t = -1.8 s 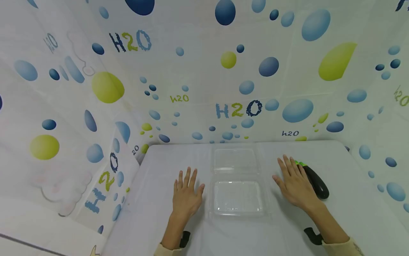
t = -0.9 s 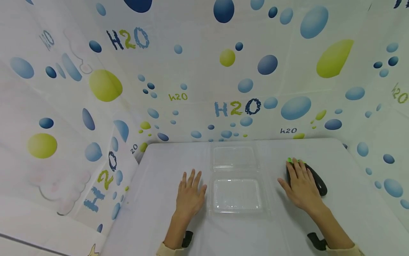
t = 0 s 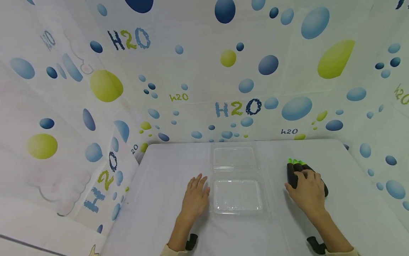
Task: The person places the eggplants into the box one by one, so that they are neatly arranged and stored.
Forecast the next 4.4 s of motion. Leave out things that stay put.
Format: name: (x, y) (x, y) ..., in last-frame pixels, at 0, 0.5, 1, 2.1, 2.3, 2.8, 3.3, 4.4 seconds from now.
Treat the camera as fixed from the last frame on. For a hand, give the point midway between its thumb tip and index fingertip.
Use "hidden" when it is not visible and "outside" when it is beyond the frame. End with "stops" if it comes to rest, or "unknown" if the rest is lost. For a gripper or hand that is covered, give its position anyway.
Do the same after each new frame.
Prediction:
dark eggplant with green stem: (292, 176) (292, 176) (291, 176) (286, 168) (285, 166) (285, 163) (283, 162) (272, 162)
left hand: (202, 183) (204, 188) (205, 194) stops
right hand: (287, 180) (289, 182) (288, 183) (289, 175) (288, 173) (286, 169) (284, 168) (274, 169)

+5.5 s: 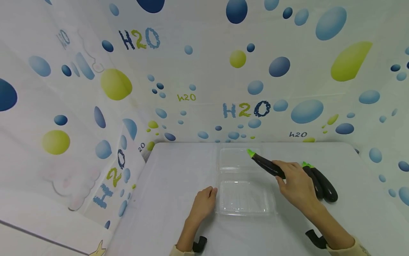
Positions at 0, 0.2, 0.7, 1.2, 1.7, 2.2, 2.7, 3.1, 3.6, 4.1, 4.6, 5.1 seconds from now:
dark eggplant with green stem: (268, 165) (265, 165) (260, 166) (255, 167) (251, 169) (247, 171) (243, 174) (243, 175) (241, 178) (241, 180) stops
right hand: (270, 170) (267, 171) (263, 170) (258, 169) (254, 171) (251, 172) (247, 174) (247, 176) (246, 178) (245, 180) stops

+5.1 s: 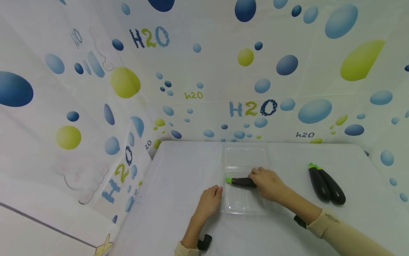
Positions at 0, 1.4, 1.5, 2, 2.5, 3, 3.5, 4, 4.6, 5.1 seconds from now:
right hand: (249, 181) (252, 174) (254, 173) (268, 167) (285, 167) (299, 171) (307, 177) (311, 183) (314, 187) (314, 188)

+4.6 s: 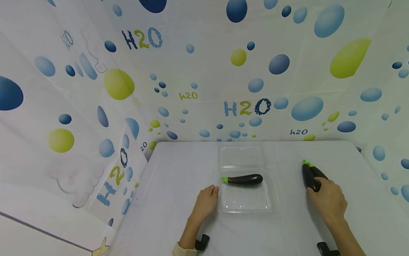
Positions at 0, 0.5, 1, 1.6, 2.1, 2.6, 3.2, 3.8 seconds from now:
dark eggplant with green stem: (311, 179) (310, 178) (309, 177) (306, 174) (305, 170) (303, 166) (299, 162) (296, 161)
right hand: (308, 184) (308, 185) (309, 184) (309, 181) (307, 178) (305, 174) (303, 171) (300, 169)

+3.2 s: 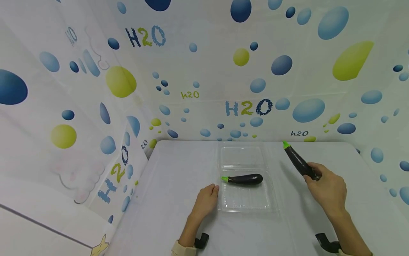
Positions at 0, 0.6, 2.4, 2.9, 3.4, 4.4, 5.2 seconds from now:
dark eggplant with green stem: (300, 162) (297, 160) (271, 153) (264, 155) (260, 156) (251, 166) (245, 173)
right hand: (303, 171) (300, 169) (277, 159) (271, 160) (266, 160) (257, 167) (252, 175)

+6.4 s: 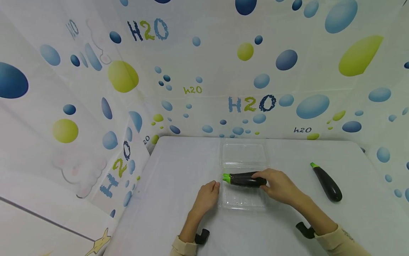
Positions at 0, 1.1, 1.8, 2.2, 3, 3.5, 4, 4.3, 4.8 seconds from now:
right hand: (252, 183) (250, 187) (250, 187) (251, 183) (267, 170) (280, 168) (294, 168) (300, 170) (309, 171)

